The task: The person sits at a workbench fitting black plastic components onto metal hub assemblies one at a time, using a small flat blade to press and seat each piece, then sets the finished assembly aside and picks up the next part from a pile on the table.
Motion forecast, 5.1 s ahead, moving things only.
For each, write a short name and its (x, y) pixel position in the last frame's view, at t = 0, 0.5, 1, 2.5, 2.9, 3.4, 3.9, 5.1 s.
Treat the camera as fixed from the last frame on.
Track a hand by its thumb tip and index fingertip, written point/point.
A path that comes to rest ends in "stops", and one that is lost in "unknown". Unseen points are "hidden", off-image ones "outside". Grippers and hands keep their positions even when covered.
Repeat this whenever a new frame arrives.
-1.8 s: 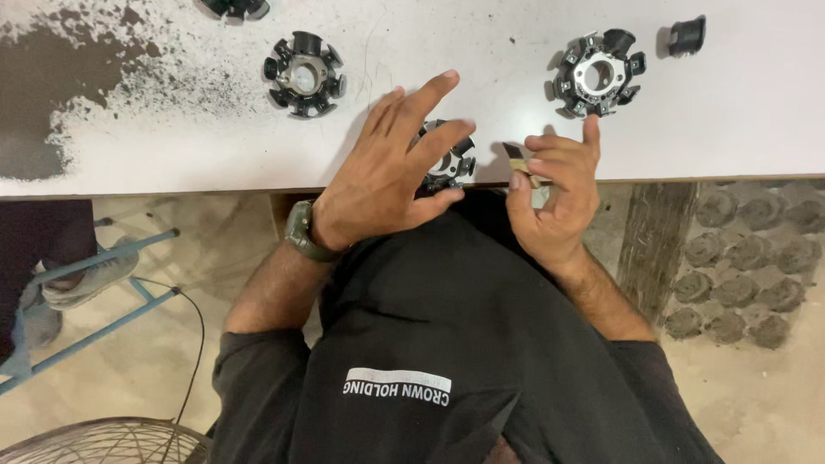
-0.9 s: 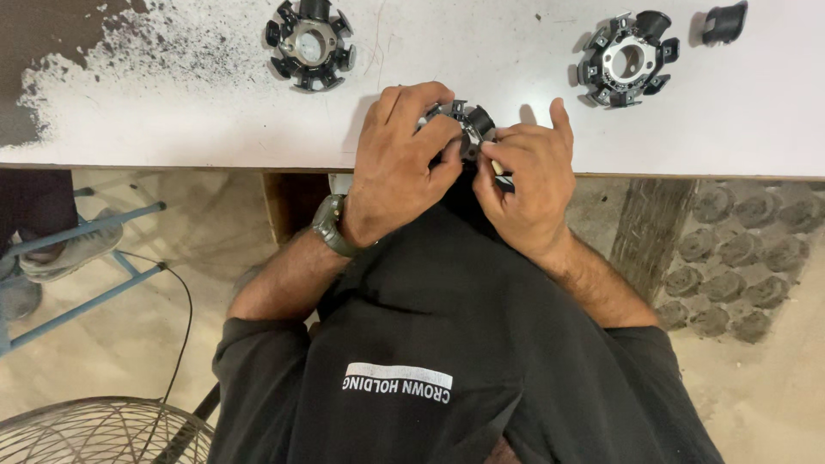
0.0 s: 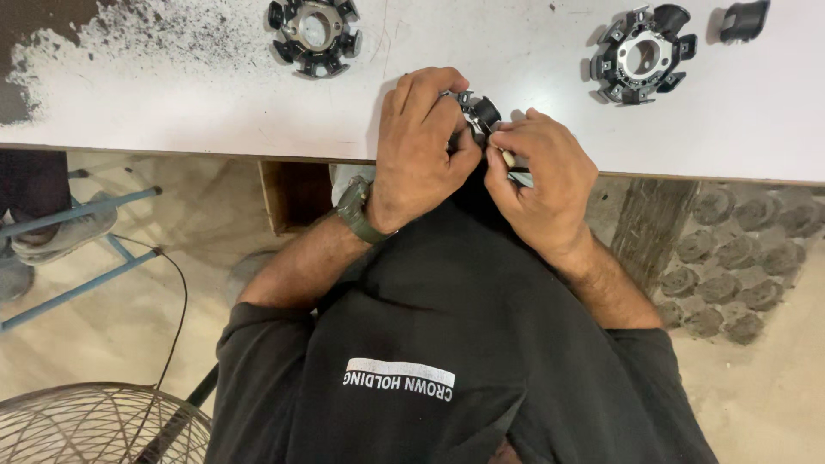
small flat blade with taped handle: (505, 155) (509, 153) (508, 152) (489, 156) (485, 150) (484, 134) (655, 66) (487, 137)
metal hub with black plastic poles: (464, 125) (469, 123) (470, 123) (461, 136) (460, 135) (471, 133) (629, 74) (640, 73)
metal hub with black plastic poles: (313, 28) (313, 28) (313, 28) (313, 28) (313, 28) (313, 28) (405, 76) (448, 113)
metal hub with black plastic poles: (642, 57) (642, 57) (642, 57) (642, 57) (642, 57) (642, 57) outside outside
left hand: (460, 129)/(456, 124) (467, 132)/(463, 126) (467, 130)/(462, 125) (447, 122)/(449, 105) (437, 132)/(439, 120) (440, 132)/(439, 118) (434, 110)/(392, 9) (450, 123)/(445, 101)
right hand: (489, 147)/(498, 136) (495, 144)/(503, 136) (500, 143)/(501, 135) (481, 149)/(488, 142) (476, 144)/(482, 137) (487, 139)/(489, 131) (645, 88)/(660, 76) (482, 137)/(490, 123)

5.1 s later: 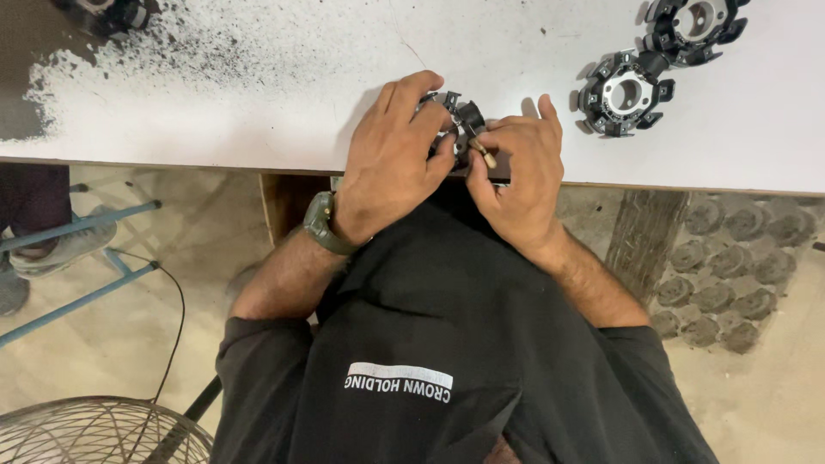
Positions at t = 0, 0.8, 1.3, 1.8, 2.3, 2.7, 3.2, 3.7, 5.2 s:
small flat blade with taped handle: (483, 152) (481, 149) (484, 155) (495, 140) (487, 146) (483, 145) (473, 155) (477, 158) hidden
metal hub with black plastic poles: (446, 130) (449, 130) (451, 130) (450, 131) (445, 138) (446, 143) (448, 143) (451, 144) (493, 143)
left hand: (448, 139)/(443, 119) (448, 133)/(441, 128) (449, 132)/(444, 128) (448, 124)/(443, 103) (430, 119)/(433, 107) (438, 136)/(445, 116) (436, 137)/(440, 115) (438, 137)/(439, 120) (494, 198)/(503, 187)
right hand: (478, 152)/(486, 139) (474, 148)/(480, 137) (476, 146)/(477, 139) (483, 135)/(490, 124) (475, 140)/(480, 130) (473, 141)/(478, 130) (464, 149)/(469, 142) (467, 149)/(473, 143) (506, 150)/(518, 139)

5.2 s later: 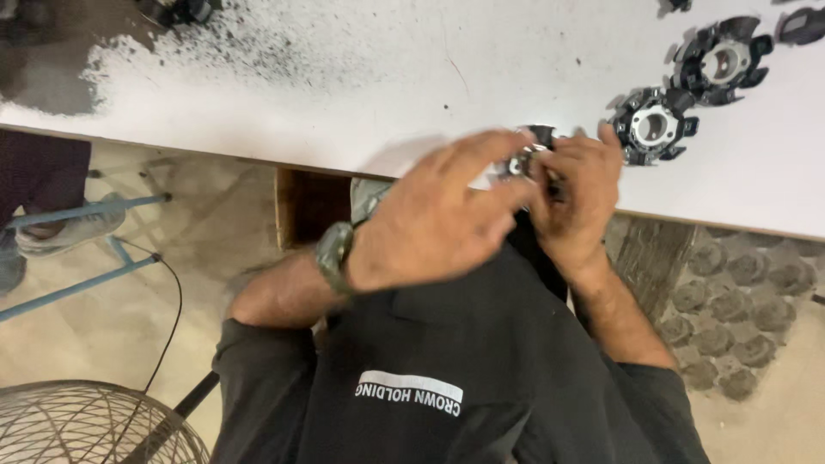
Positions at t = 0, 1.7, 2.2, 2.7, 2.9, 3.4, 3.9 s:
small flat blade with taped handle: hidden outside (680, 155) (519, 163) (525, 151) (519, 163) (511, 172)
metal hub with black plastic poles: (528, 162) outside outside stops
metal hub with black plastic poles: hidden outside (420, 88) (482, 146) stops
left hand: (525, 214)/(536, 204) outside (442, 124)/(436, 0) (485, 171)/(488, 140) (483, 160)/(477, 137) (476, 155)/(474, 139) (473, 160)/(474, 149)
right hand: (531, 172)/(545, 163) outside (675, 157)/(707, 151) (513, 162)/(524, 149) (517, 152)/(527, 136) (510, 161)/(522, 151) (504, 168)/(510, 155)

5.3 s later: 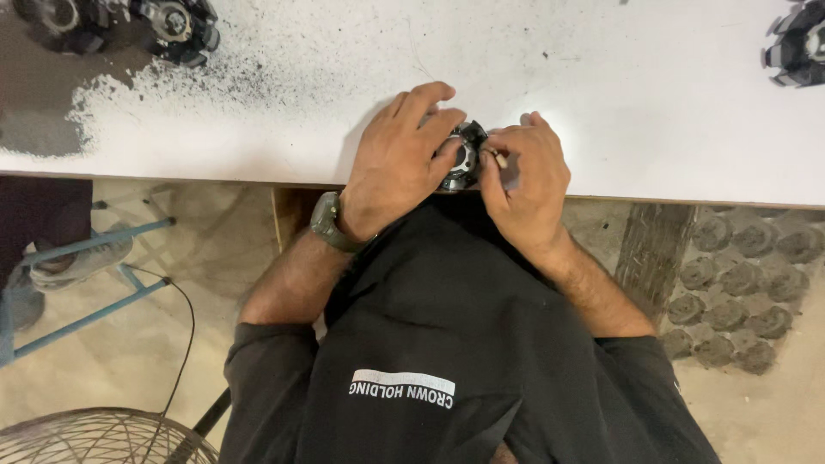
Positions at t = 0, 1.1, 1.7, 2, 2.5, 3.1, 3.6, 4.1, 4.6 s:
small flat blade with taped handle: (498, 157) (495, 156) (482, 169) (485, 169) hidden hidden hidden (668, 101) (675, 110)
metal hub with black plastic poles: (456, 155) (458, 155) (463, 158) (462, 159) (465, 159) (480, 159) (479, 158) (638, 109) (674, 107)
metal hub with black plastic poles: (174, 22) (174, 22) (174, 22) (174, 22) (174, 22) (174, 22) (174, 22) (186, 26) (430, 96)
left hand: (452, 145)/(453, 122) (433, 139)/(438, 131) (441, 148)/(446, 133) (432, 154)/(437, 145) (445, 163)/(446, 153) (465, 164)/(460, 156) (470, 163)/(465, 152) (257, 37)/outside (434, 137)/(417, 18)
right hand: (492, 152)/(497, 142) (481, 153)/(487, 142) (471, 163)/(477, 158) (474, 162)/(479, 157) (478, 159)/(477, 156) (495, 163)/(496, 159) (496, 161)/(494, 157) (664, 120)/(670, 110) (670, 124)/(688, 117)

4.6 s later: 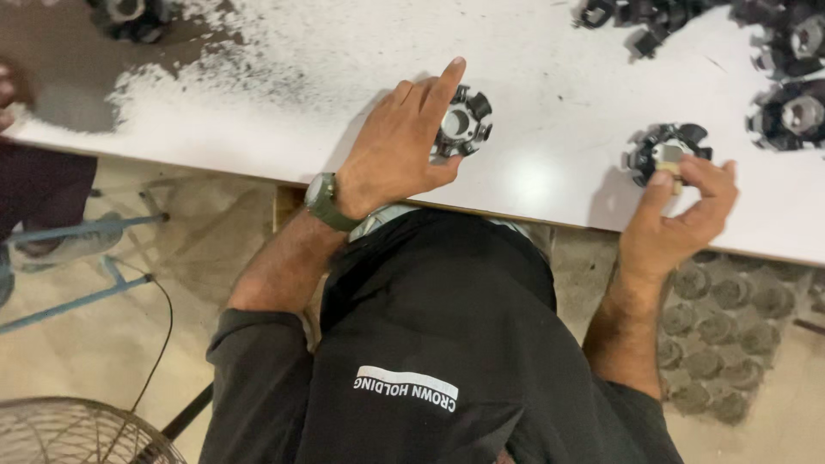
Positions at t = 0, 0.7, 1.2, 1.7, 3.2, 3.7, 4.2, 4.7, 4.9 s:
small flat blade with taped handle: (669, 162) (502, 164) (498, 164) (503, 164) (494, 174) (492, 180) (577, 168) (656, 157) (679, 142)
metal hub with black plastic poles: (668, 156) (668, 156) (668, 156) (668, 156) (668, 156) (668, 156) (668, 156) (709, 140) (735, 131)
metal hub with black plastic poles: (456, 122) (473, 142) (474, 143) (471, 147) (472, 162) (474, 164) (497, 180) (633, 160) (653, 148)
metal hub with black plastic poles: (129, 9) (129, 9) (129, 9) (129, 9) (129, 9) (129, 9) (135, 8) (142, 6) (233, 33)
left hand: (451, 161)/(451, 55) (468, 149)/(466, 134) (472, 152)/(471, 140) (468, 147)/(466, 140) (460, 147)/(463, 136) (447, 163)/(451, 148) (473, 186)/(478, 167) (201, 8)/outside (277, 77)/outside
right hand: (664, 174)/(680, 170) (495, 163)/(502, 150) (490, 163)/(497, 151) (493, 164)/(499, 152) (483, 171)/(490, 160) (483, 173)/(489, 165) (507, 179)/(510, 172) (655, 171)/(663, 164) (676, 157)/(686, 151)

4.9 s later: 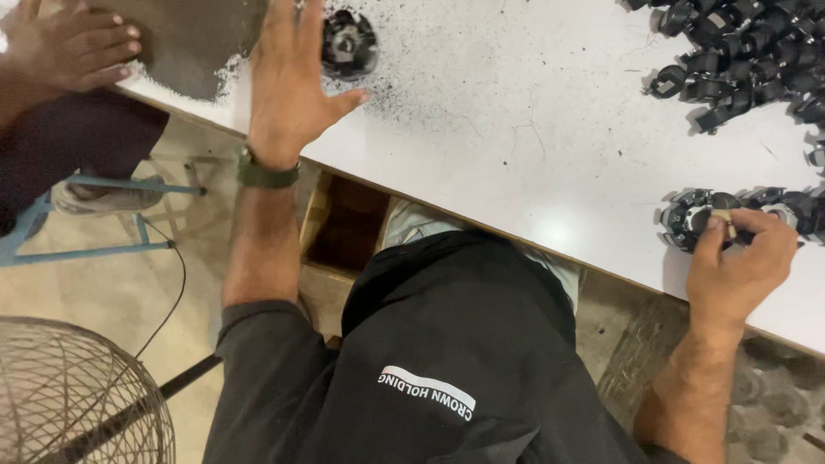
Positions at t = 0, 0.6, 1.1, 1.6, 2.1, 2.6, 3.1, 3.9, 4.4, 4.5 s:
small flat blade with taped handle: (723, 220) (725, 230) (557, 232) (555, 231) (557, 233) (556, 236) (567, 229) (545, 236) stops
metal hub with black plastic poles: (697, 220) (712, 213) stops
metal hub with black plastic poles: (343, 45) (542, 201) (541, 206) (540, 209) (537, 208) (538, 209) (540, 215) stops
left hand: (364, 89)/outside (541, 247)/(572, 170) (530, 214)/(531, 200) (528, 221)/(533, 210) (526, 212)/(522, 206) (527, 211)/(526, 204) (526, 205)/(531, 187) (525, 202)/(530, 193) (518, 202)/(518, 194) (517, 201)/(519, 194)
right hand: (718, 234)/(729, 229) (713, 234)/(737, 237) (548, 230)/(563, 222) (547, 226)/(559, 218) (545, 227)/(559, 219) (549, 228)/(557, 220) (557, 221)/(570, 215) (537, 231)/(549, 225) stops

